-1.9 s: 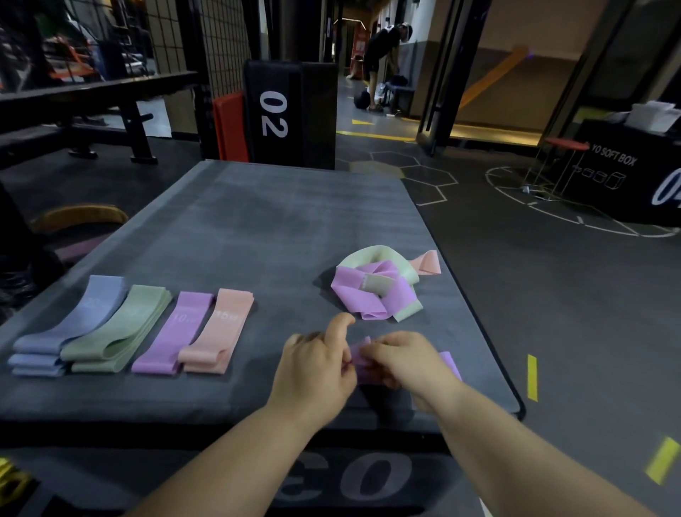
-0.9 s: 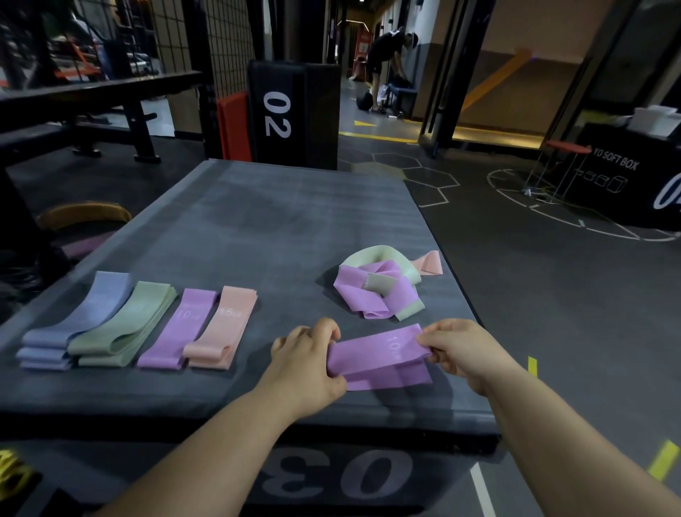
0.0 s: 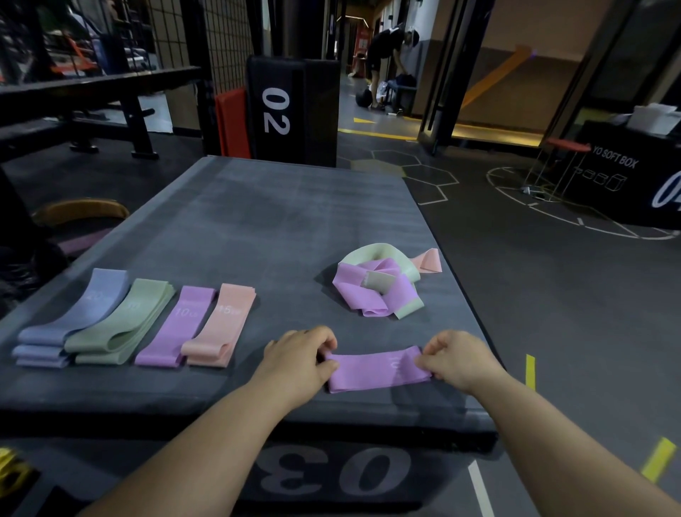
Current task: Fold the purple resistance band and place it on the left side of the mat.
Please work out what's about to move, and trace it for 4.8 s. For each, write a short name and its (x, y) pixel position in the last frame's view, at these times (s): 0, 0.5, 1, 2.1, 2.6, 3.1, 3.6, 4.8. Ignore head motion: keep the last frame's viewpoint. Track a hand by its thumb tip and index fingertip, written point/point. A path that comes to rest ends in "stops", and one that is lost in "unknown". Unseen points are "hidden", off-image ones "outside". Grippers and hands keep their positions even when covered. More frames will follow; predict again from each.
purple resistance band: (376, 369) (375, 370) (396, 359) (403, 362) (402, 364) (405, 361) (404, 357) (372, 345)
left hand: (336, 354)/(335, 341) (331, 355)/(332, 344) (359, 366)/(358, 362) (386, 380)/(388, 346) (393, 385)/(387, 346) (381, 361)/(367, 353) (385, 368)/(370, 357) (351, 371)/(342, 379)
right hand: (417, 360)/(425, 361) (417, 372)/(424, 371) (428, 332)/(432, 325) (418, 344)/(417, 318) (416, 343)/(416, 318) (435, 331)/(434, 335) (432, 329)/(439, 331) (394, 312)/(393, 307)

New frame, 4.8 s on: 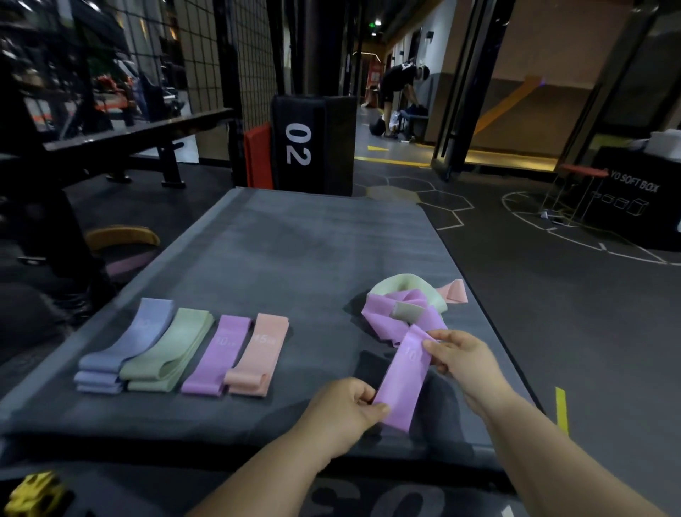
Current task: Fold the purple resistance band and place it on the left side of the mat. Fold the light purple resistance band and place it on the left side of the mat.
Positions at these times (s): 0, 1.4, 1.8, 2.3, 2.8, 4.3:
purple resistance band: (405, 377) (206, 350) (206, 352) (203, 345) (209, 344) (228, 345)
left hand: (387, 403)/(379, 412) (188, 365)/(168, 377) (187, 364)/(168, 377) (190, 351)/(166, 377) (248, 393)/(250, 389) (355, 370)/(346, 348)
right hand: (425, 344)/(424, 339) (245, 315)/(239, 312) (246, 315)/(241, 313) (243, 311)/(245, 298) (238, 334)/(229, 309) (421, 368)/(416, 347)

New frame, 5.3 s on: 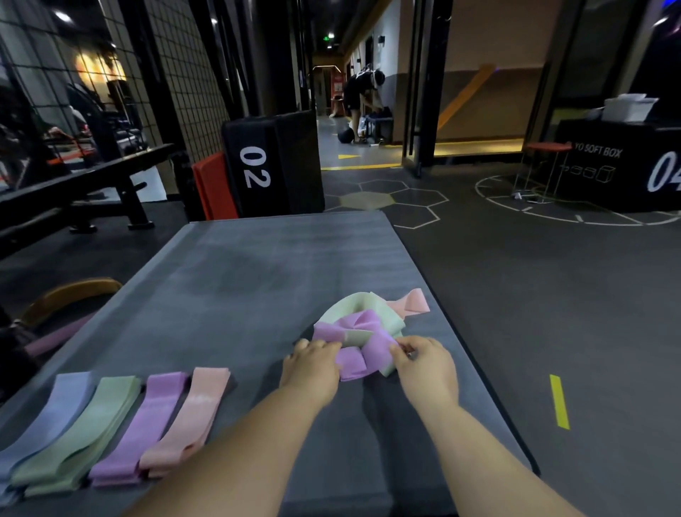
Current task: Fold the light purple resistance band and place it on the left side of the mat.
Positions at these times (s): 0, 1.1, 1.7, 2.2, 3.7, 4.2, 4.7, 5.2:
purple resistance band: (359, 346) (389, 337) (373, 431) (380, 433) (368, 420) (367, 427) (368, 427) (364, 418)
left hand: (334, 361)/(340, 339) (315, 326)/(278, 339) (299, 427)/(263, 449) (319, 414)/(319, 393) (264, 407)/(253, 424) (260, 421)/(254, 425) (262, 416)/(262, 416) (254, 418)/(262, 414)
right hand: (395, 344)/(392, 346) (499, 313)/(490, 314) (462, 393)/(466, 392) (448, 390)/(454, 407) (436, 370)/(449, 381) (467, 397)/(469, 397) (466, 404)/(469, 411) (459, 399)/(464, 381)

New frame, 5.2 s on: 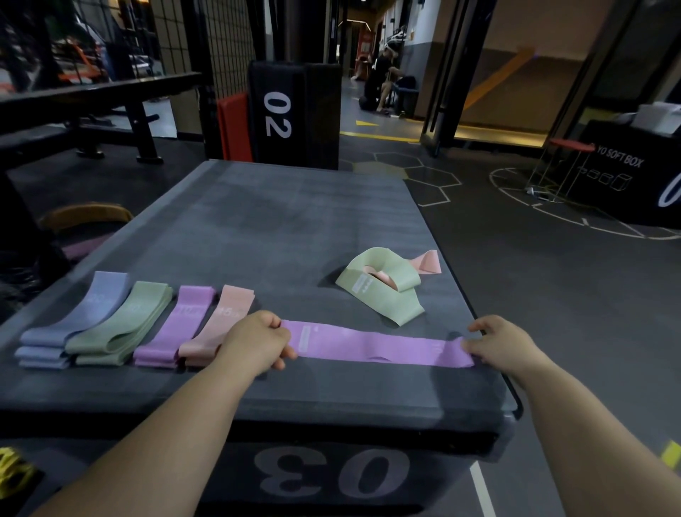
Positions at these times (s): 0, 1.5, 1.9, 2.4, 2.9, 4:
purple resistance band: (377, 346) (363, 358) (370, 364) (366, 356) (380, 356) (377, 364)
left hand: (280, 332)/(286, 330) (258, 342)/(263, 336) (283, 335)/(286, 312) (366, 348)/(360, 301) (368, 371)/(356, 308) (342, 374)/(338, 341)
right hand: (461, 345)/(467, 332) (447, 365)/(448, 353) (446, 369)/(442, 355) (366, 339)/(371, 359) (396, 337)/(392, 345) (418, 345)/(420, 352)

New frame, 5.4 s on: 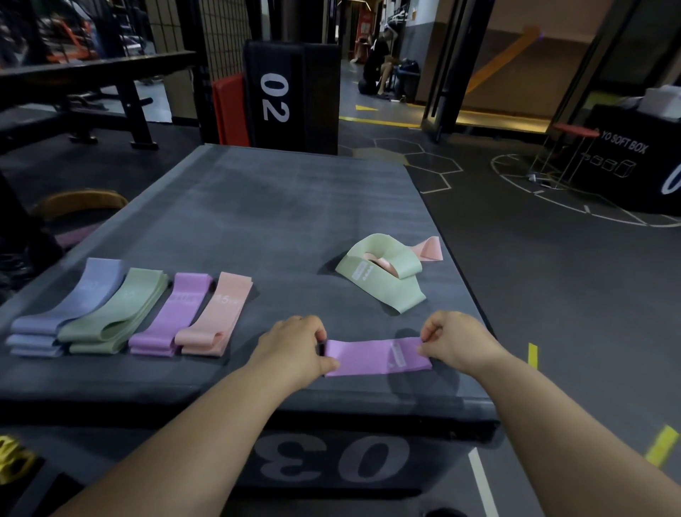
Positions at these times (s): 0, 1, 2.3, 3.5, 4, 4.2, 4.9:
purple resistance band: (378, 356) (385, 330) (389, 348) (386, 347) (388, 345) (387, 343) (295, 326)
left hand: (338, 357)/(324, 336) (337, 340)/(342, 339) (360, 352)/(368, 329) (350, 338)/(341, 329) (350, 340)/(340, 338) (347, 345)/(344, 333) (259, 352)/(249, 357)
right hand: (420, 349)/(424, 343) (431, 325)/(428, 322) (427, 334)/(409, 311) (429, 332)/(436, 336) (433, 331)/(436, 333) (431, 327)/(435, 328) (336, 297)/(335, 299)

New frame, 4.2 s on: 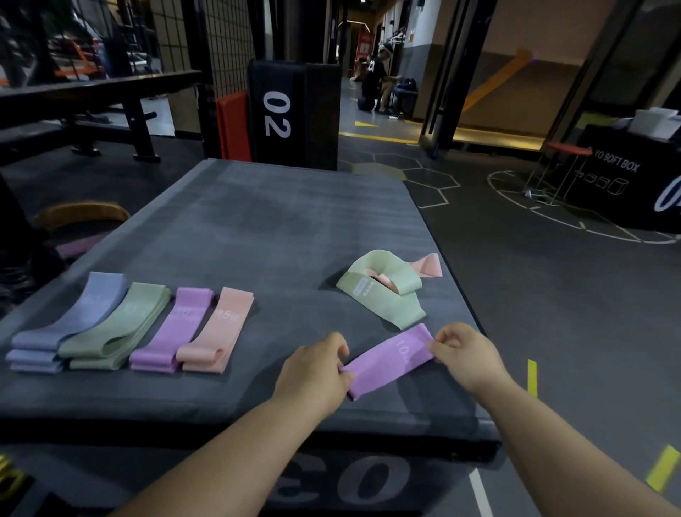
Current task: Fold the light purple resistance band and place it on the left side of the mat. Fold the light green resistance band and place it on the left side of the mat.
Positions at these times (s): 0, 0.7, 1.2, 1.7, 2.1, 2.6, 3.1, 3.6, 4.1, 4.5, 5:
purple resistance band: (388, 360) (291, 344) (179, 316) (159, 323) (163, 323) (160, 319) (159, 315) (161, 320) (164, 322) (162, 317) (162, 324)
left hand: (348, 363)/(345, 350) (261, 369)/(251, 374) (154, 346)/(152, 357) (138, 347)/(119, 348) (138, 340)/(121, 345) (138, 323)/(118, 336) (201, 369)/(207, 367) (202, 382)/(211, 346) (214, 384)/(203, 333) (214, 369)/(203, 327) (286, 350)/(280, 322)
right hand: (432, 344)/(436, 346) (338, 314)/(337, 315) (226, 282)/(223, 279) (200, 283)/(192, 284) (204, 283)/(203, 282) (203, 283)/(208, 269) (183, 306)/(184, 283) (196, 312)/(188, 287) (197, 314)/(192, 288) (189, 310)/(186, 282) (312, 323)/(313, 307)

